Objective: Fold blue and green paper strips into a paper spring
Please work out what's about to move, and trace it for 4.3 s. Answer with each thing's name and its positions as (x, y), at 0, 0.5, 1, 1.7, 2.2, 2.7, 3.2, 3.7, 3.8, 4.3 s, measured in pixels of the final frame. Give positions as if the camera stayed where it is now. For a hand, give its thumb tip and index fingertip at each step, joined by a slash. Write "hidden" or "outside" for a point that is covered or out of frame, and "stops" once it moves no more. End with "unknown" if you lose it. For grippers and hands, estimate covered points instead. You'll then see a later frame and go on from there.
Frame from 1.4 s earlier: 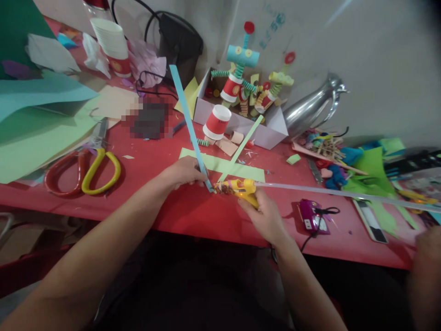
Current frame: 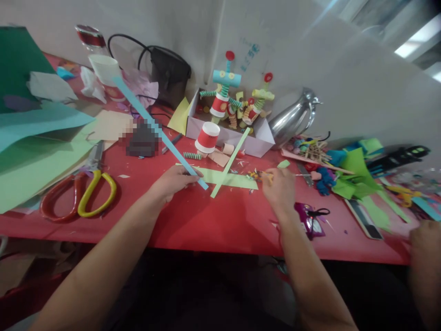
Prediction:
blue paper strip: (162, 135) (155, 137) (157, 141) (161, 144) (160, 143) (158, 142) (168, 137) (165, 140) (166, 144) (168, 149)
light green paper strip: (230, 163) (236, 145) (233, 148) (232, 150) (235, 145) (245, 133) (240, 145) (238, 145) stops
left hand: (201, 178)/(201, 176) (204, 175)/(203, 174) (207, 175)/(205, 174) (210, 181)/(205, 175) (210, 183)/(204, 176) (210, 181)/(204, 174) (215, 176)/(211, 170) stops
right hand: (259, 176)/(260, 178) (220, 172)/(223, 178) (217, 171)/(219, 177) (218, 172)/(221, 178) (218, 173)/(220, 179) (216, 174)/(219, 165) (216, 176)/(216, 181) (220, 173)/(217, 175) (219, 174)/(217, 176) (216, 178)/(218, 181)

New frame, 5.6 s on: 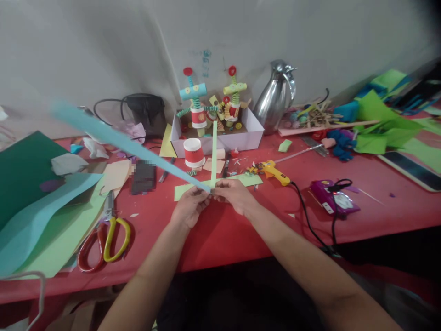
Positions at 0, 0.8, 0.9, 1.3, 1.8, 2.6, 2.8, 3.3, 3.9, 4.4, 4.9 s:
blue paper strip: (148, 155) (283, 178) (279, 171) (280, 168) (270, 164) (271, 165) (272, 166) (264, 168) (257, 164) (254, 159) (214, 142)
light green paper strip: (214, 154) (214, 152) (211, 151) (209, 151) (207, 153) (208, 153) (207, 152) (199, 126) (318, 173) (271, 255) (296, 198)
left hand: (212, 193)/(208, 190) (215, 187)/(211, 184) (216, 185)/(214, 183) (221, 182)/(219, 184) (221, 183)/(221, 184) (222, 184)/(221, 183) (222, 184)/(221, 181) (222, 183)/(221, 180) (217, 188)/(224, 185) (225, 190)/(224, 186) (216, 181)/(215, 177)
right hand: (208, 191)/(214, 192) (213, 196)/(213, 184) (216, 191)/(218, 182) (222, 184)/(225, 180) (223, 183)/(223, 185) (223, 183)/(226, 184) (224, 182)/(227, 183) (226, 182)/(227, 182) (224, 182)/(226, 184) (224, 184)/(227, 187) (218, 187)/(217, 175)

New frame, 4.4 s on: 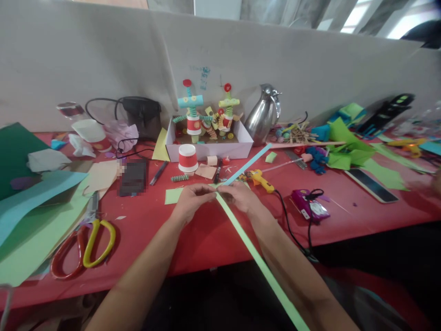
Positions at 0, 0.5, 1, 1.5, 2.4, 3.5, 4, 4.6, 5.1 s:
blue paper strip: (245, 167) (209, 149) (202, 152) (203, 157) (204, 153) (219, 233) (241, 246) (228, 241) (224, 246)
light green paper strip: (256, 257) (279, 204) (270, 178) (273, 170) (263, 174) (254, 174) (247, 169) (277, 180) (275, 181)
left hand: (217, 195)/(216, 191) (209, 186)/(208, 182) (212, 188)/(210, 183) (214, 189)/(212, 186) (212, 186)/(211, 186) (210, 190)/(210, 186) (213, 190)/(210, 187) (211, 191)/(209, 186) (211, 191)/(210, 191)
right hand: (216, 189)/(219, 192) (211, 192)/(210, 181) (216, 183)/(216, 184) (216, 185)/(215, 187) stops

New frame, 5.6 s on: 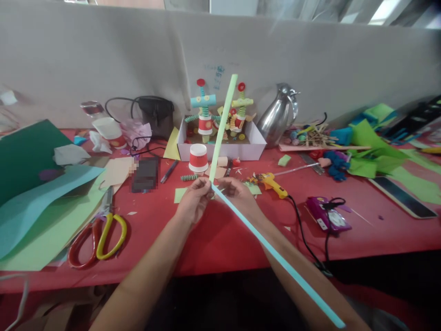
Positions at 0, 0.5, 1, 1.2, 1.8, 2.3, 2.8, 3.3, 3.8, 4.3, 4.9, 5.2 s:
blue paper strip: (270, 248) (268, 174) (265, 173) (267, 173) (267, 176) (266, 178) (265, 177) (271, 169) (180, 175) (182, 133) (187, 135) (209, 143)
light green paper strip: (222, 127) (206, 150) (206, 152) (208, 157) (204, 145) (179, 146) (233, 260) (252, 245) (261, 245) (280, 196) (273, 191) (278, 185)
left hand: (213, 183)/(210, 185) (219, 186)/(217, 185) (220, 190)/(220, 187) (220, 190)/(219, 187) (219, 191)/(218, 186) (218, 191)/(216, 188) (220, 191)/(219, 188) (221, 194)/(220, 192) (213, 183)/(208, 180) (217, 187)/(214, 187) (215, 186)/(213, 188) (218, 185)/(218, 186)
right hand: (217, 196)/(219, 183) (223, 186)/(222, 187) (222, 188)/(223, 189) (222, 188)/(224, 188) (223, 190)/(224, 187) (222, 190)/(224, 188) (222, 188)/(224, 188) (220, 196)/(222, 184) (214, 192)/(214, 180) (219, 188)/(217, 190) (217, 189)/(216, 192) (220, 187)/(219, 191)

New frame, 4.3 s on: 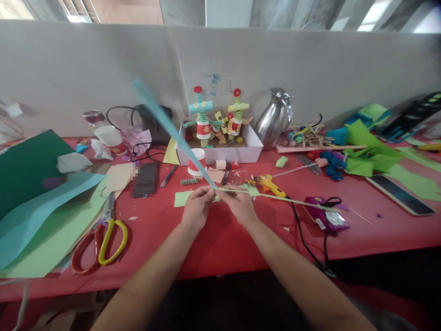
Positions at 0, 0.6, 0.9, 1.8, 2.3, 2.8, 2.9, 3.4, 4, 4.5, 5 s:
blue paper strip: (181, 140) (185, 141) (207, 148) (208, 148) (212, 146) (229, 180) (247, 242) (236, 254) (266, 209) (261, 174) (262, 171)
light green paper strip: (277, 198) (270, 193) (274, 187) (272, 190) (271, 188) (270, 186) (268, 185) (253, 176) (218, 150) (206, 156) (204, 158)

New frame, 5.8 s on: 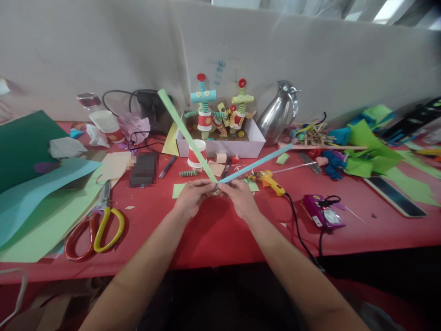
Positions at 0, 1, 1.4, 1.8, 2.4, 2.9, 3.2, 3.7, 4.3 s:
blue paper strip: (256, 164) (256, 167) (258, 165) (256, 165) (253, 168) (250, 173) (251, 173) (233, 136) (219, 146)
light green paper strip: (189, 139) (201, 145) (199, 144) (183, 147) (186, 152) (268, 239) (260, 244) (263, 215) (271, 191)
right hand: (218, 184)/(219, 186) (220, 184)/(222, 187) (220, 186)/(221, 188) (219, 185)/(219, 188) (220, 185)/(223, 187) (222, 184)/(225, 188) (221, 185)/(223, 188) (214, 189)/(214, 179) (219, 184)/(219, 183)

